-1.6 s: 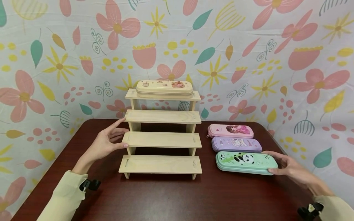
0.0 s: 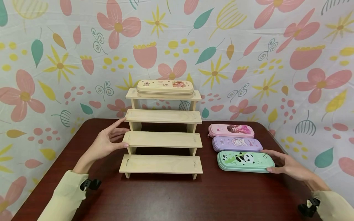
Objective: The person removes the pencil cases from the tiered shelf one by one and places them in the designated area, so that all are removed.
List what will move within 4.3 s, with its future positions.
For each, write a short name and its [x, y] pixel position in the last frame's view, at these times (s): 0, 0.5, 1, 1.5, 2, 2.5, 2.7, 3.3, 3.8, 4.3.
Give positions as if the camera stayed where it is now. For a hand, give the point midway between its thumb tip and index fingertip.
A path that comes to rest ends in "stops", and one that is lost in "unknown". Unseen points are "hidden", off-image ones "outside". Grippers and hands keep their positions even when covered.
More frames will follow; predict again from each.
right hand: [269, 159] [271, 158] [266, 145] [235, 124] [210, 100] [197, 86] [192, 85] [189, 87] [189, 86] unknown

